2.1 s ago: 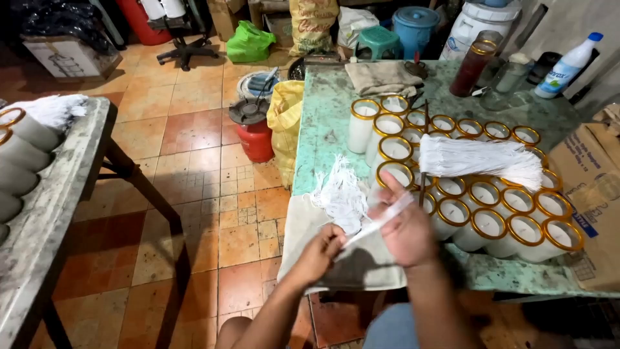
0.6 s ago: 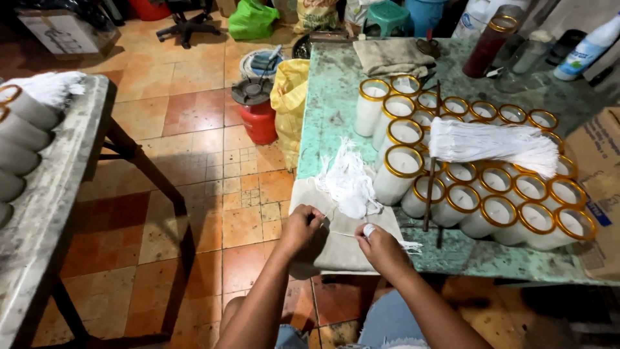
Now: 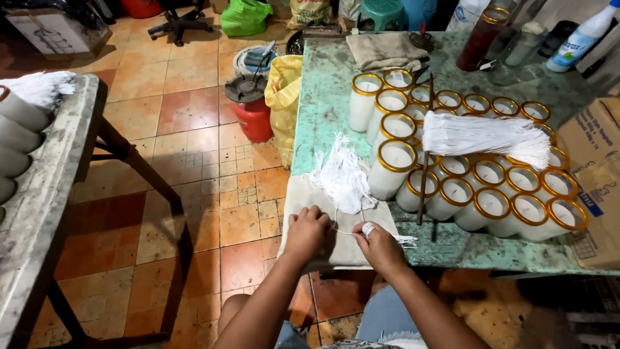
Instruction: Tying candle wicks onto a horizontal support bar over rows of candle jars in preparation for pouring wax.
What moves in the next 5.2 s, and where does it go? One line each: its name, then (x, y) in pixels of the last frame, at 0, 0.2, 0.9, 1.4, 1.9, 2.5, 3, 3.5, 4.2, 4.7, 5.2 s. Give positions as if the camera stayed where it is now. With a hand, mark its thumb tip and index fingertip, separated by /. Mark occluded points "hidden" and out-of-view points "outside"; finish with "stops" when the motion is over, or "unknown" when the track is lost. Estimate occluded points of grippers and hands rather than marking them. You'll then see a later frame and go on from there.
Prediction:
small bunch of looped white wicks: (369, 229) (377, 223) (427, 221) (379, 229) (375, 219) (370, 208) (374, 208) (339, 229) hidden hidden (332, 205)
single white wick string: (343, 232) (344, 226) (332, 205) (346, 215) (345, 225) (344, 212) (344, 210) hidden hidden hidden hidden
left hand: (331, 231)/(328, 228) (330, 226)/(327, 216) (265, 208)/(260, 204) (352, 219)/(352, 202) (355, 226)/(357, 222) (342, 215)/(341, 211) (341, 210)/(341, 206) (331, 213)/(333, 215) (290, 225)/(294, 217) (298, 260)/(306, 241) (310, 240)/(317, 219)
right hand: (355, 235)/(354, 232) (359, 230)/(355, 222) (397, 210)/(408, 191) (357, 216)/(364, 198) (352, 220)/(338, 224) (349, 208)/(347, 209) (351, 205)/(351, 209) (318, 254)/(328, 231) (349, 164)/(356, 160) unknown

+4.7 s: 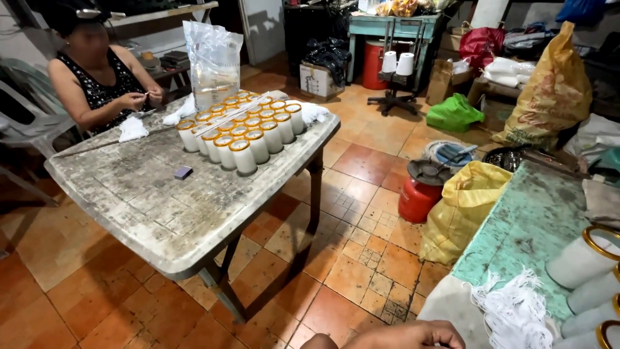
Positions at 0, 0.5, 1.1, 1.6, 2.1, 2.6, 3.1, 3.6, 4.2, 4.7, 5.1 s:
small bunch of looped white wicks: hidden (483, 337) (467, 348) outside outside outside outside outside (506, 345) outside outside
single white wick string: hidden hidden hidden hidden hidden hidden (489, 330) (433, 270) (480, 337) outside outside
left hand: outside outside/(483, 340) outside unknown

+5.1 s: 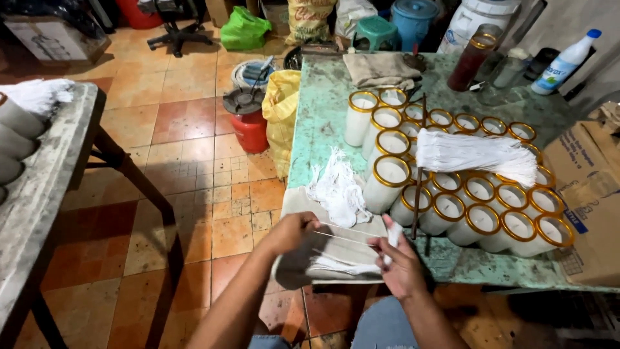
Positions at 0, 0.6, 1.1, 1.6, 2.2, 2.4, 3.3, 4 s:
small bunch of looped white wicks: (392, 238) (424, 265) (411, 262) (429, 247) (346, 225) (356, 222) (359, 209) (341, 216)
single white wick string: (344, 236) (346, 243) (351, 246) (348, 230) (334, 232) (328, 229) (323, 219) (318, 219)
left hand: (316, 225)/(319, 234) (290, 230)/(290, 229) (312, 225)/(316, 225) (287, 214)/(285, 215) (330, 231)/(335, 216) (328, 230)/(331, 226) (318, 219)/(318, 214) (315, 222)/(315, 225)
right hand: (382, 242)/(387, 218) (416, 258)/(420, 246) (400, 259)/(404, 242) (413, 258)/(417, 224) (331, 234)/(337, 206) (333, 231)/(345, 203) (329, 222)/(354, 181) (327, 224)/(322, 215)

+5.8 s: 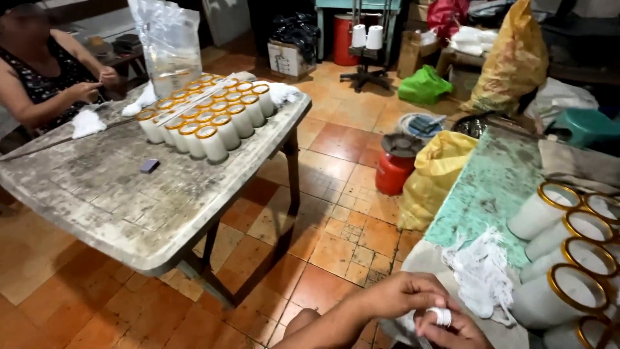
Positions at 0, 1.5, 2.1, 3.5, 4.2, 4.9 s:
wooden rod with hanging white wicks: outside outside outside outside (399, 267) (371, 263)
small bunch of looped white wicks: (441, 316) (427, 267) (428, 281) outside (425, 254) (543, 289)
left hand: (440, 302)/(451, 301) outside (396, 340)/(417, 304) outside (397, 278)/(373, 278) (359, 271)/(329, 271)
right hand: (425, 328)/(424, 332) (446, 258)/(414, 263) (398, 302)/(415, 266) outside (427, 258)/(415, 252) (520, 301)/(539, 265)

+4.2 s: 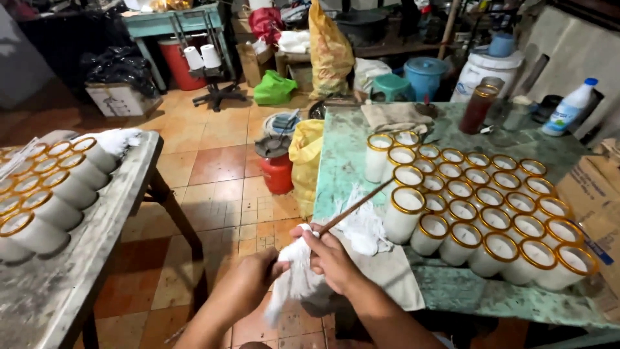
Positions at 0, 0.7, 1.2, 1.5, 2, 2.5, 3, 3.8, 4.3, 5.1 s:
wooden rod with hanging white wicks: (294, 252) (267, 263) (280, 269) (303, 261) (344, 252) (423, 187) (449, 197) stops
small bunch of looped white wicks: (305, 231) (383, 212) (362, 232) (344, 244) hidden hidden hidden hidden hidden hidden
single white wick string: hidden hidden hidden hidden hidden hidden hidden hidden (362, 239) (310, 233)
left hand: (288, 263)/(270, 275) (255, 277)/(229, 294) (269, 281)/(250, 297) (290, 272)/(280, 275) (346, 259)/(351, 232) (421, 210)/(425, 185) (434, 255)/(444, 246) (371, 239)/(372, 235) (359, 235)/(360, 235) (275, 232)/(279, 231)
right hand: (307, 233)/(298, 233) (374, 228)/(376, 197) (357, 256)/(347, 238) (350, 256)/(341, 237) (319, 276)/(330, 231) (491, 245)/(510, 216) (499, 241)/(531, 223) (380, 254)/(394, 237) (378, 252)/(398, 233) (344, 265)/(352, 244)

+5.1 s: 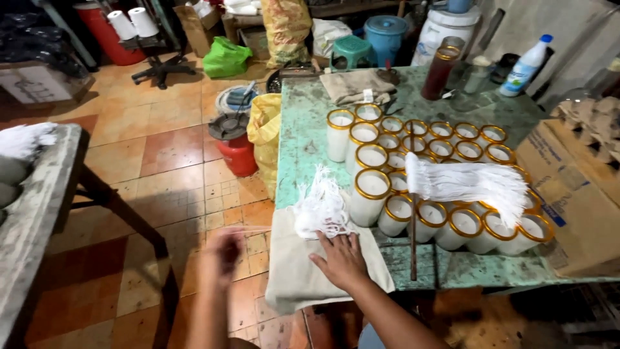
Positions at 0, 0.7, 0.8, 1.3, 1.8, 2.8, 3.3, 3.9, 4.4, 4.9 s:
single white wick string: (271, 228) (297, 235) (303, 247) (325, 262) (325, 264) (323, 261) (328, 263) (328, 263) (343, 274) (327, 251)
left hand: (231, 232)/(236, 230) (262, 235)/(262, 237) (292, 235)/(290, 235) (280, 244)/(283, 244) (269, 271)/(269, 267) (270, 257)/(264, 256) (332, 266)/(334, 252) (328, 263)/(327, 261) (336, 271)/(338, 267) (322, 255)/(320, 252)
right hand: (311, 256)/(318, 232) (321, 240)/(316, 232) (314, 257)/(311, 244) (366, 250)/(365, 249) (385, 246)/(385, 247) (389, 261)/(385, 259) (333, 270)/(327, 263) (334, 263)/(332, 262) (332, 264)/(317, 266) (333, 252)/(332, 254)

